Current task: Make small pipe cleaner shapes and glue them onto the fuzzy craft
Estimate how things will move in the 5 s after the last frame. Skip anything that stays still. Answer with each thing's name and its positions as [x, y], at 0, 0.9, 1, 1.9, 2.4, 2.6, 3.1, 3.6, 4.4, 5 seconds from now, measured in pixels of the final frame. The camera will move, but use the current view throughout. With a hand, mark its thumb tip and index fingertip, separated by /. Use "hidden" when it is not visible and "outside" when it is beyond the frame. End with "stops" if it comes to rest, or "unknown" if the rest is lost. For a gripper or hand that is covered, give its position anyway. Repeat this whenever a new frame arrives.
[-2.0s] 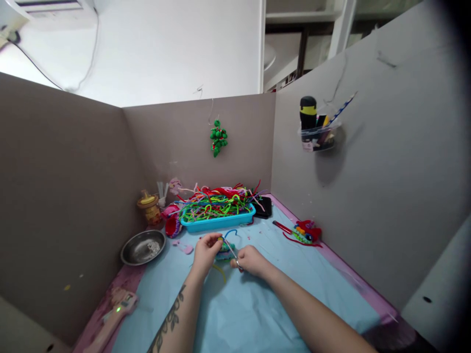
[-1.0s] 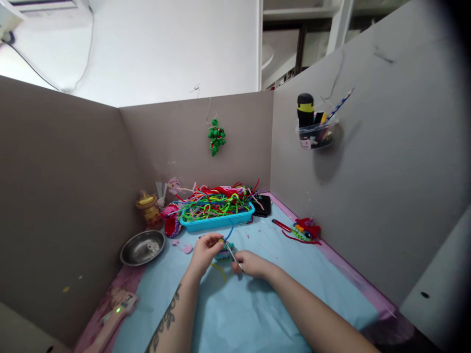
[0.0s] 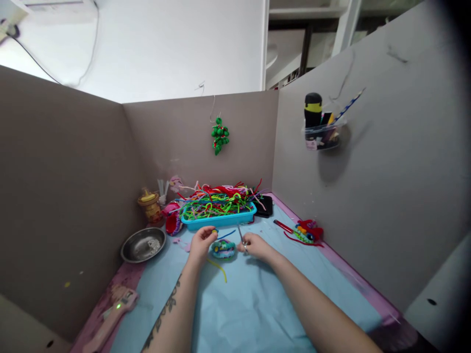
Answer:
small metal scissors: [242, 240] [248, 233] [247, 233] [242, 229] stops
small yellow and blue pipe cleaner coil: [214, 232] [211, 232] [214, 233] [234, 247] [235, 247] [236, 243] [236, 244] [236, 246] stops
blue pipe cleaner: [227, 234] [213, 240] stops
left hand: [218, 233]/[214, 228] [215, 234]/[211, 229] [217, 235]/[213, 230] [238, 249]/[235, 244] [239, 250]/[238, 243] [239, 251]/[234, 235] [236, 245]/[233, 252] [235, 244]/[234, 243] [232, 242]/[230, 244] [235, 244]/[233, 247]
right hand: [238, 248]/[243, 250] [249, 242]/[251, 243] [250, 243]/[252, 246] [237, 247]/[237, 247] [236, 246]/[241, 250] [237, 243]/[242, 247] [237, 244]/[242, 247] [237, 245]/[241, 249] [235, 248]/[236, 248] [234, 250]/[238, 249]

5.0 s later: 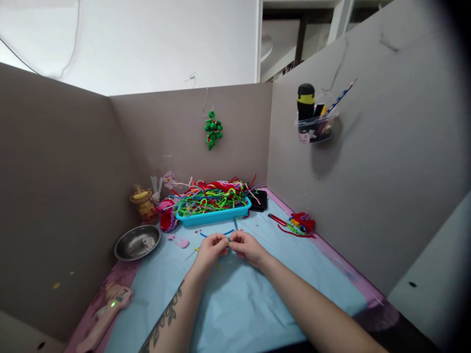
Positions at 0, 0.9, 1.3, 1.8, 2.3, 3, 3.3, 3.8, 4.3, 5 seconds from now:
left hand: [229, 239]/[228, 242] [231, 244]/[229, 231] [227, 240]/[229, 231] [229, 242]/[232, 236] [228, 241]/[233, 237] [228, 240]/[231, 235] [229, 241]/[229, 235] [230, 242]/[231, 236] [230, 239]/[229, 235] [225, 235]/[222, 238]

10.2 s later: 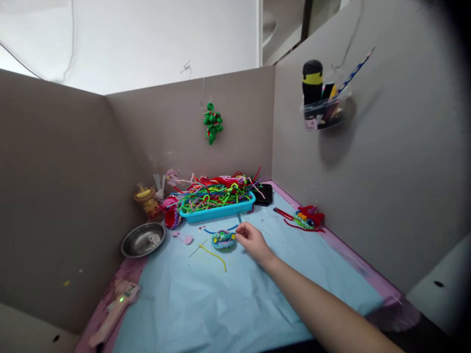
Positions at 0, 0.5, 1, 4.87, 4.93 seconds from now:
small yellow and blue pipe cleaner coil: [233, 236] [236, 240] [233, 238] [251, 239] [250, 240]
pink hot glue gun: [118, 304] [118, 304] [118, 304] hidden [234, 268]
right hand: [237, 236]/[238, 234] [237, 238]/[238, 236] [236, 238]/[239, 236] [250, 239]/[249, 235] [249, 239]/[249, 235]

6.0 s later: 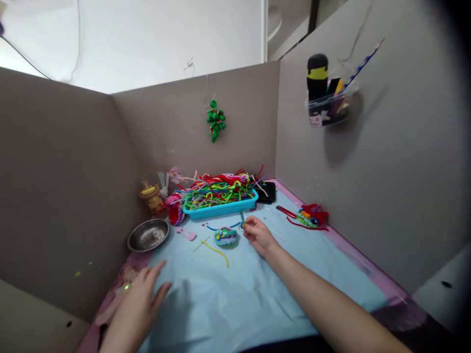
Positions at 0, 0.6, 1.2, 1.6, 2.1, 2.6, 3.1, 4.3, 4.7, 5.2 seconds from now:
small yellow and blue pipe cleaner coil: [243, 225] [237, 230] [236, 233] [233, 236] [236, 229] [234, 232] [235, 230] [235, 230] [234, 229] [227, 227]
fuzzy blue-green pipe cleaner craft: [226, 236] [226, 234] [224, 230] [221, 231] [223, 228] [217, 226] [220, 225] [224, 225] [223, 225] [219, 224]
left hand: [165, 283]/[165, 266] [223, 246]/[216, 233] [229, 231]/[217, 221] [223, 228]/[214, 224] [221, 231]/[214, 222] [223, 231]/[205, 219] [229, 232]/[206, 217] [233, 234]/[212, 217] [231, 232]/[212, 219] [227, 230]/[209, 219]
right hand: [244, 226]/[249, 223] [238, 228]/[243, 226] [238, 230]/[242, 227] [234, 235]/[238, 231] [238, 228]/[243, 226] [239, 231]/[243, 227] [240, 230]/[243, 226] [238, 230]/[244, 231] [239, 229]/[240, 229] [238, 236]/[227, 227]

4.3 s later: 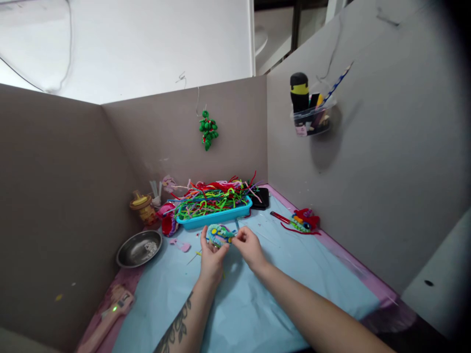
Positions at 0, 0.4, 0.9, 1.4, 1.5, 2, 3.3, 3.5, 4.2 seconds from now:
small yellow and blue pipe cleaner coil: [230, 239] [229, 238] [222, 237] [221, 237] [222, 236] [220, 237] hidden hidden [236, 236]
left hand: [228, 243]/[207, 227] [226, 242]/[207, 228] [222, 240]/[204, 229] [221, 240]/[203, 229] [219, 240]/[203, 228] [220, 241]/[203, 228] stops
right hand: [233, 239]/[239, 239] [234, 238]/[235, 238] [234, 246]/[222, 237] [233, 246]/[222, 237] [235, 244]/[225, 238] [232, 247]/[220, 239] [235, 248]/[225, 233] [233, 249]/[222, 233] [234, 243]/[235, 223]

